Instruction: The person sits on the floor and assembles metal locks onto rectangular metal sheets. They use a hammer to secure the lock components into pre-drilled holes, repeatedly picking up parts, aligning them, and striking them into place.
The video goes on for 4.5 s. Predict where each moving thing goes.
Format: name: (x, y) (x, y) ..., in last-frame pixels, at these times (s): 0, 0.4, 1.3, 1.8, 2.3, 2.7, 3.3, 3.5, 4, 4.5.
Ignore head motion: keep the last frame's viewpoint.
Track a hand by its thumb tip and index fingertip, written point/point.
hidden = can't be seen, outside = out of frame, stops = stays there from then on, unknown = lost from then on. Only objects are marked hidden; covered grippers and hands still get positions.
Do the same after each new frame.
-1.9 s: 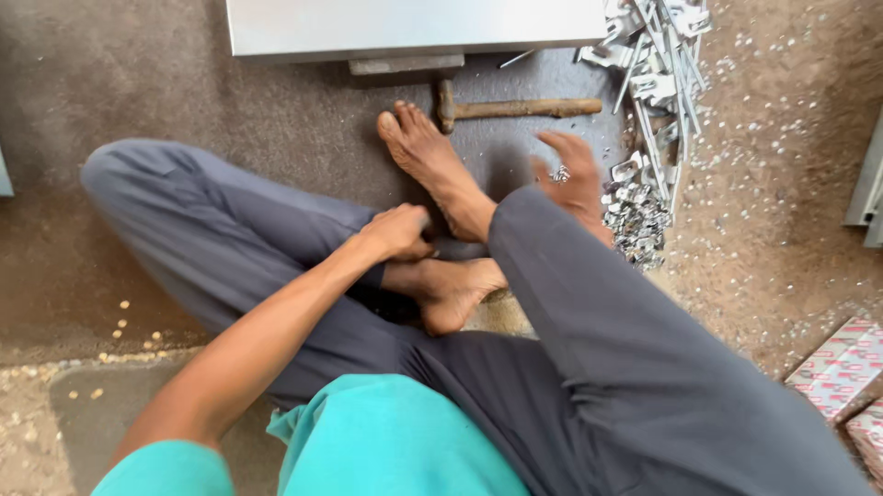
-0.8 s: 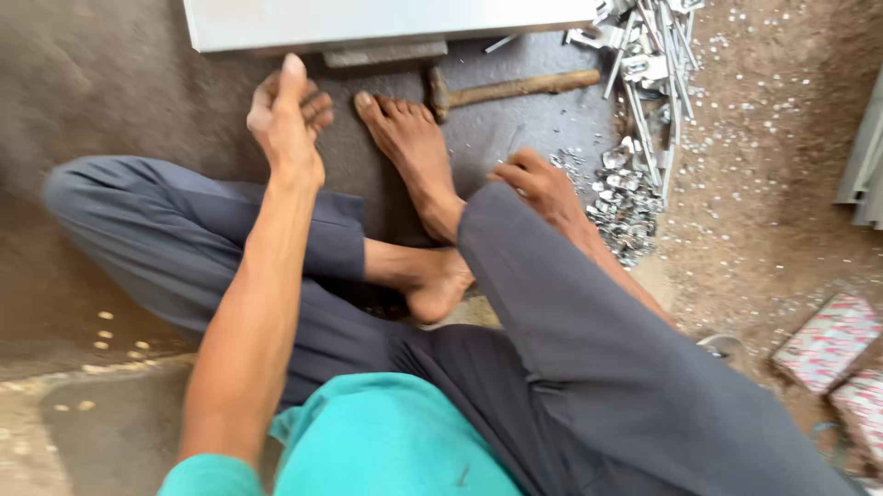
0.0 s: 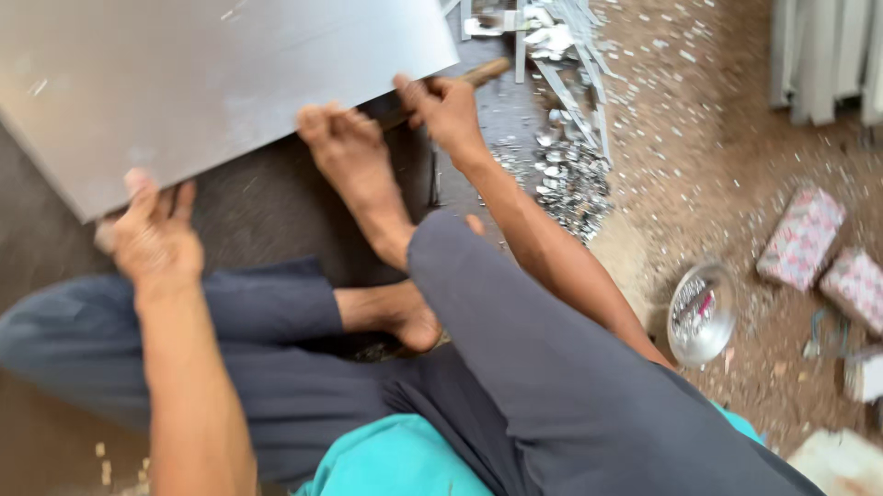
large rectangular metal sheet: (221, 76) (251, 52) stops
wooden-handled hammer: (462, 83) (462, 83) (462, 83) (462, 83) (462, 83) (455, 134) (491, 152) (522, 191) (529, 200) (529, 200)
left hand: (143, 181)/(115, 170) (464, 188)/(465, 169) (524, 213)/(534, 200) (519, 220)/(520, 210) (472, 164)/(471, 143) (399, 133)/(403, 122) (424, 115)/(427, 108) (459, 120)/(462, 105) (523, 208)/(526, 198) (527, 176)/(535, 171)
right hand: (410, 81)/(417, 93) (571, 184)/(575, 164) (583, 253)/(581, 258) (559, 254)/(560, 237) (504, 152)/(504, 127) (481, 154)/(495, 151) (503, 199)/(499, 187) (533, 234)/(541, 212) (545, 234)/(557, 227) (555, 211)/(557, 216)

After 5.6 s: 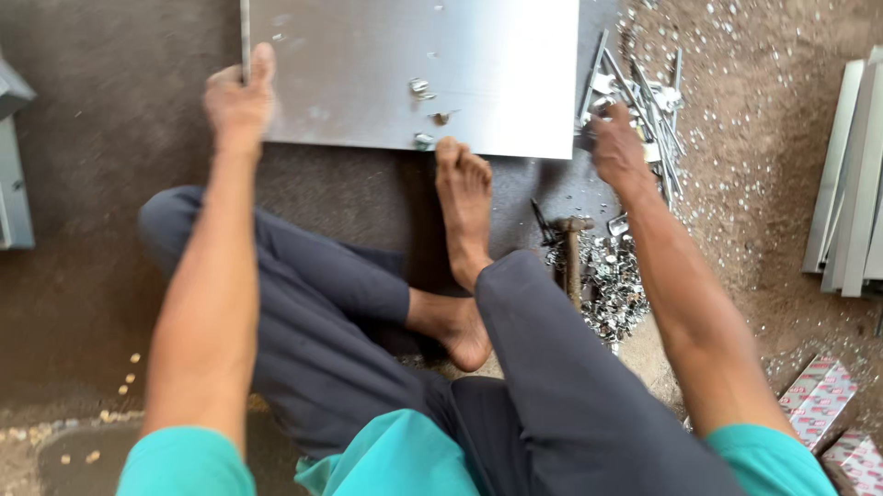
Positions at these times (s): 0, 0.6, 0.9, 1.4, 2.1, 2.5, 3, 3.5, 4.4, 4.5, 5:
large rectangular metal sheet: (414, 69) (381, 61) (407, 86) stops
steel latch rod with hasp plate: (596, 103) (511, 113) (518, 114) (570, 99) (555, 101) (538, 129) (466, 221) (469, 225) (431, 141) (429, 138) (434, 132)
small steel saddle bracket: (418, 87) (418, 87) (418, 87) (418, 87) (451, 93) (483, 135) (454, 244) (458, 243) (412, 149) (414, 148) (429, 154)
small steel saddle bracket: (441, 118) (441, 118) (441, 118) (441, 118) (441, 118) (441, 118) (457, 136) (469, 179) (454, 96) (443, 89) (440, 83)
left hand: (261, 47)/(227, 71) (245, 92)/(215, 88) (429, 197)/(424, 173) (410, 196)/(410, 182) (448, 90)/(454, 79) (460, 101)/(467, 92) (442, 133)/(448, 132) (445, 168)/(448, 146) (434, 204)/(434, 189) (415, 203)/(414, 192) (440, 110)/(422, 86)
right hand: (596, 133)/(589, 116) (502, 125)/(522, 123) (522, 126)/(526, 101) (563, 125)/(550, 132) (545, 142)/(531, 141) (554, 159)/(537, 159) (498, 220)/(485, 220) (500, 218)/(485, 220) (461, 152)/(447, 130) (458, 136)/(441, 120) (462, 159)/(452, 128)

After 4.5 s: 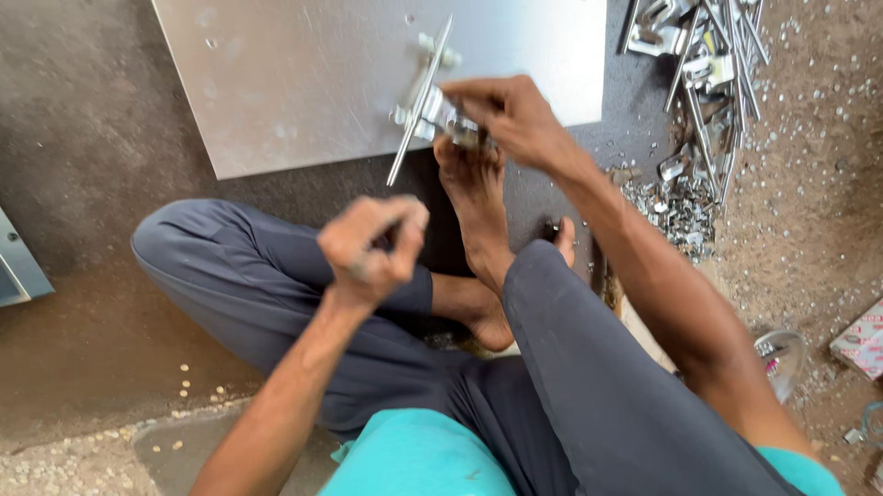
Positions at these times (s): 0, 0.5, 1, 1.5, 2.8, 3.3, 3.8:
small steel saddle bracket: (411, 121) (430, 127) (421, 131) (425, 121) (414, 125) stops
small steel saddle bracket: (439, 50) (434, 45) (416, 44) (427, 34) hidden (464, 36) (464, 36)
left hand: (414, 201)/(412, 190) (438, 74)/(413, 46) (397, 124)/(399, 86) (404, 129)/(403, 115) (388, 81)/(348, 32) (422, 115)/(404, 17) (374, 64)/outside
right hand: (462, 104)/(440, 84) (468, 132)/(453, 95) (471, 124)/(452, 90) (474, 125)/(455, 88) (602, 131)/(604, 125) (692, 205)/(691, 198) (634, 100)/(662, 69)

